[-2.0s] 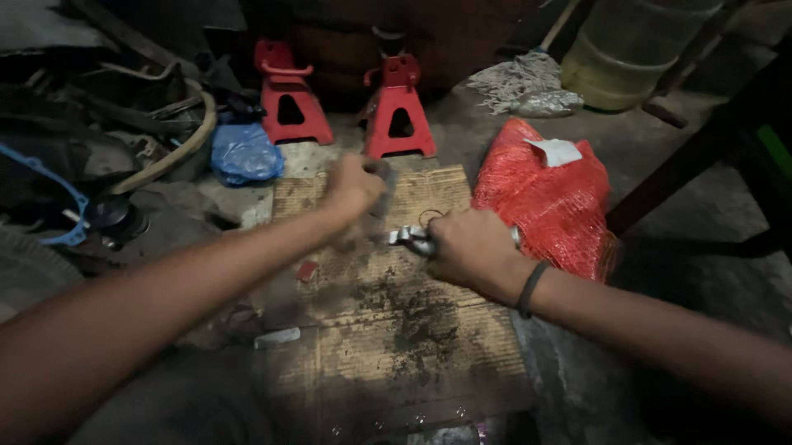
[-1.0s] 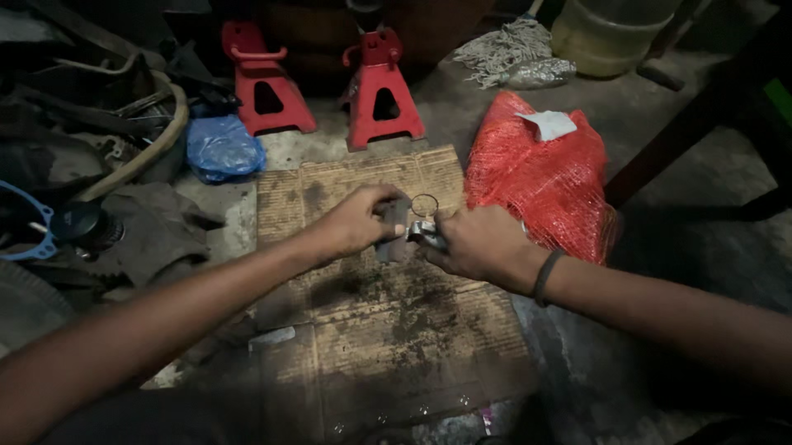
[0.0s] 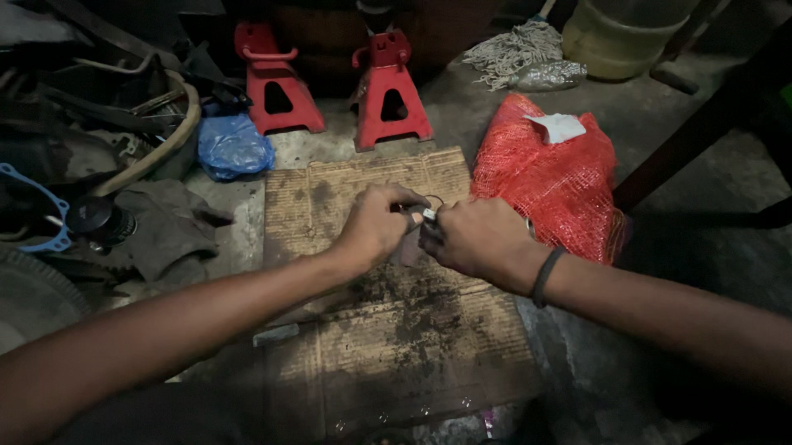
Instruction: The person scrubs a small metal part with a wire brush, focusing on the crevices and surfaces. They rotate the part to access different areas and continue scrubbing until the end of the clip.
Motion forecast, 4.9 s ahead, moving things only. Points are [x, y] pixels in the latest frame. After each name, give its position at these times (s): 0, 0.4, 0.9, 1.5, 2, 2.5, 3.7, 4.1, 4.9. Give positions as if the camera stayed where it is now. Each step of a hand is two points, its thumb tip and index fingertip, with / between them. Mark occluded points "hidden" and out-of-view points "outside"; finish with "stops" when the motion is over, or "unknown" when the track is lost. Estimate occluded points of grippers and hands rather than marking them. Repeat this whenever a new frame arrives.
silver metal housing with pipe: [432, 225] [429, 236] [427, 242] [430, 237] [429, 236] [430, 215] [426, 229] [424, 229] [437, 232]
dark gray abrasive strip: [410, 241] [405, 243] [410, 214] [389, 205] [412, 210] [408, 213] [380, 194] [397, 187] [418, 197]
left hand: [420, 215]/[425, 205] [417, 218]/[422, 208] [416, 214]/[420, 208] [388, 203]/[382, 171] [417, 202]/[410, 195] [416, 211]/[417, 210] [385, 183]/[369, 188] [403, 180]/[390, 180] [423, 203]/[410, 198]
right hand: [424, 241]/[457, 235] [422, 254]/[458, 248] [425, 260]/[452, 242] [429, 253]/[462, 243] [422, 254]/[459, 237] [421, 231]/[459, 223] [424, 248]/[448, 214] [422, 250]/[458, 225] [425, 252]/[458, 235]

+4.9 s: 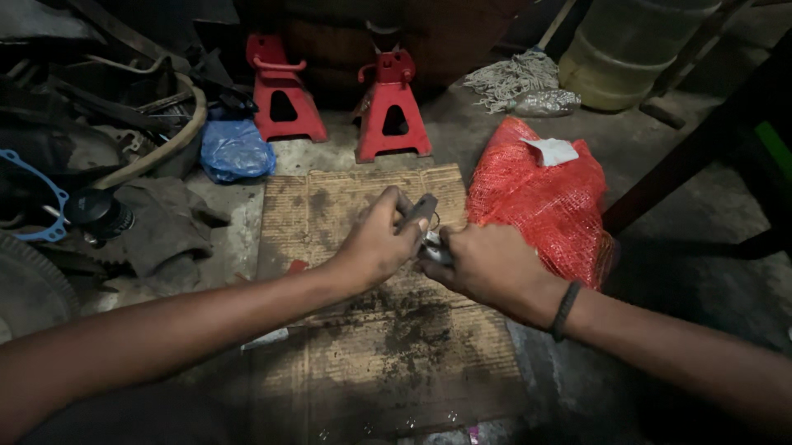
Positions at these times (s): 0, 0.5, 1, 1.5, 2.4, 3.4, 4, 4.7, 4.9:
silver metal housing with pipe: [436, 251] [431, 257] [431, 252] [431, 254] [409, 235] [434, 270] [445, 295] [463, 290] [459, 292]
dark gray abrasive strip: [418, 215] [423, 218] [392, 217] [400, 236] [371, 251] [420, 248] [375, 244] [442, 277] [440, 279]
left hand: [424, 221]/[411, 216] [418, 222]/[405, 221] [398, 206]/[389, 214] [406, 225]/[400, 231] [376, 227]/[373, 237] [423, 259]/[436, 241] [384, 255]/[395, 236] [422, 284]/[455, 269] [424, 291]/[461, 275]
right hand: [423, 270]/[455, 255] [422, 278]/[453, 260] [426, 271]/[457, 254] [426, 277]/[463, 265] [410, 258]/[439, 238] [447, 301]/[455, 282] [459, 325]/[463, 298] [493, 298]/[498, 278] [492, 301]/[496, 281]

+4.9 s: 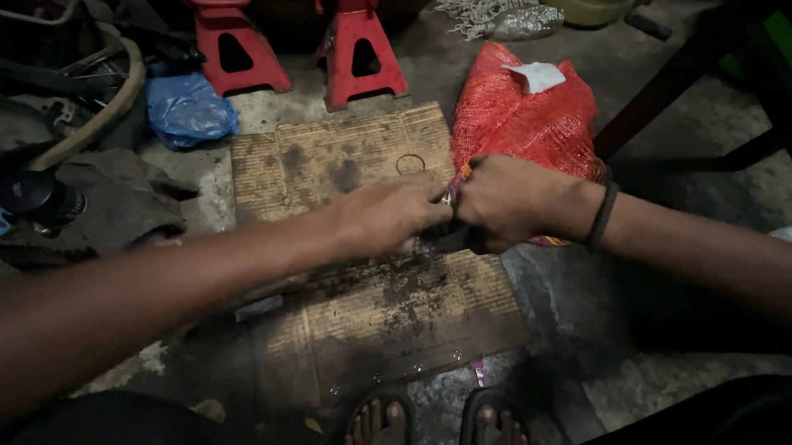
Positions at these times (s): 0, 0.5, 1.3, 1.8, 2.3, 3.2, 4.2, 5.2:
silver metal housing with pipe: [448, 235] [488, 249] [460, 258] [450, 269] [469, 250] [455, 238] [429, 274] [455, 237]
dark gray abrasive strip: [426, 222] [420, 227] [412, 235] hidden hidden hidden [422, 243] [431, 217]
left hand: [411, 238]/[449, 216] [345, 272]/[338, 274] [428, 250]/[420, 234] [424, 250]/[445, 234] [424, 264]/[429, 252] [403, 220]/[427, 210] [408, 248]/[423, 242] [418, 221]/[432, 206]
right hand: [484, 240]/[487, 218] [522, 261]/[509, 238] [507, 271]/[516, 245] [501, 271]/[489, 246] [480, 261]/[484, 235] [480, 259]/[498, 231] [476, 279]/[464, 250] [482, 259]/[500, 227]

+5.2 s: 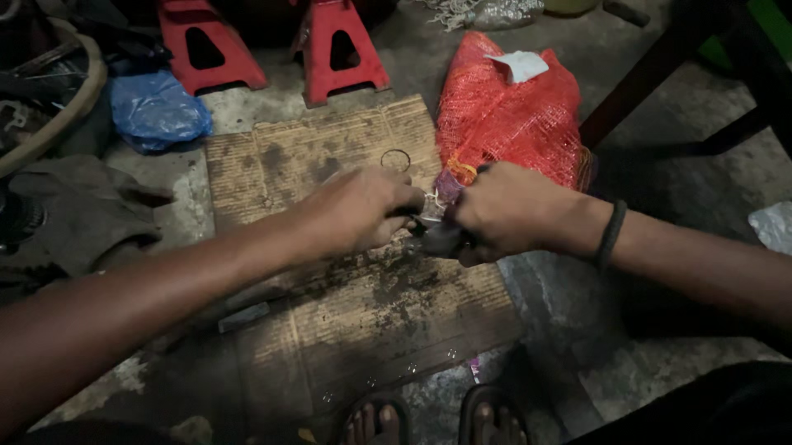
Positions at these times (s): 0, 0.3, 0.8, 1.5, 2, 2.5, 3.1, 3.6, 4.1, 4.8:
silver metal housing with pipe: [441, 239] [437, 242] [440, 240] [422, 226] [422, 189] [414, 206] [468, 162] [425, 203] [443, 206] [572, 125]
dark gray abrasive strip: [415, 220] [413, 220] hidden hidden [369, 166] [372, 171] [275, 216] [269, 305] [269, 305] hidden
small reddish sandpaper piece: [260, 243] [260, 243] [260, 243] [260, 243] hidden hidden hidden hidden [278, 239] outside
left hand: [401, 225]/[415, 208] [401, 222]/[413, 207] [405, 228]/[423, 220] [336, 180]/[326, 179] [374, 173]/[362, 161] [386, 180]/[373, 172] [269, 234]/[265, 226] [275, 241]/[261, 232] [270, 253]/[273, 243] [550, 19]/outside
right hand: [470, 261]/[487, 226] [471, 265]/[480, 229] [475, 251]/[481, 222] [452, 243]/[464, 219] [432, 218]/[446, 194] [412, 237]/[425, 218] [470, 186]/[486, 171] [428, 217]/[438, 212] [451, 179]/[437, 210] [635, 53]/[551, 104]

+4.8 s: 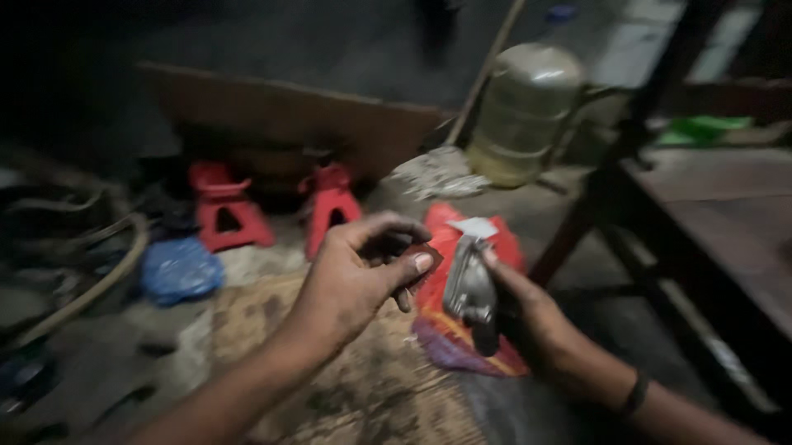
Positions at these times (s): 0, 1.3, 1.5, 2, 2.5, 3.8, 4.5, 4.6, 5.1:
silver metal housing with pipe: [471, 290] [462, 299] [461, 289] [457, 286] [437, 296] [435, 297] [429, 304] stops
small reddish sandpaper piece: [423, 258] [472, 236] [454, 277] [395, 259] [406, 263] [395, 282] [396, 262] stops
left hand: [431, 258]/[432, 244] [470, 233]/[466, 226] [457, 280]/[448, 272] [402, 260]/[396, 258] [416, 260]/[406, 250] [403, 285]/[402, 279] [407, 259]/[401, 255] stops
right hand: [495, 254]/[460, 276] [476, 243]/[462, 288] [472, 240]/[456, 281] [472, 244]/[472, 275] [444, 251]/[439, 285] [444, 256]/[431, 281] [439, 261]/[421, 289] [446, 259]/[427, 287] [441, 264]/[420, 285]

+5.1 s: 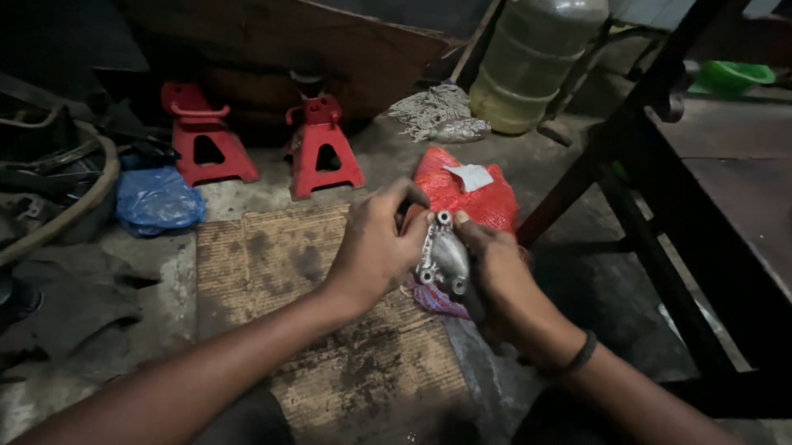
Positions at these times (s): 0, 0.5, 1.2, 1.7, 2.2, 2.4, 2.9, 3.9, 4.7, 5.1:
silver metal housing with pipe: [448, 258] [478, 236] [455, 258] [456, 256] [469, 238] [466, 240] [460, 244] [466, 236] [472, 234] [465, 246]
small reddish sandpaper piece: [416, 216] [406, 265] [421, 228] [418, 247] [395, 226] [415, 230] [418, 239] [407, 264] [425, 252] [436, 245]
left hand: [429, 213]/[421, 207] [413, 269]/[418, 266] [431, 227]/[428, 216] [425, 248]/[426, 247] [402, 228]/[403, 226] [423, 233]/[421, 231] [424, 239]/[425, 236] [409, 272]/[417, 271] [404, 245]/[405, 233] [443, 246]/[443, 234]
right hand: [459, 217]/[434, 238] [495, 198]/[470, 230] [454, 221]/[448, 233] [457, 218]/[455, 237] [479, 200]/[470, 217] [470, 202]/[462, 216] [460, 210]/[456, 224] [472, 198]/[466, 211] [476, 196]/[476, 220] [463, 207]/[465, 220]

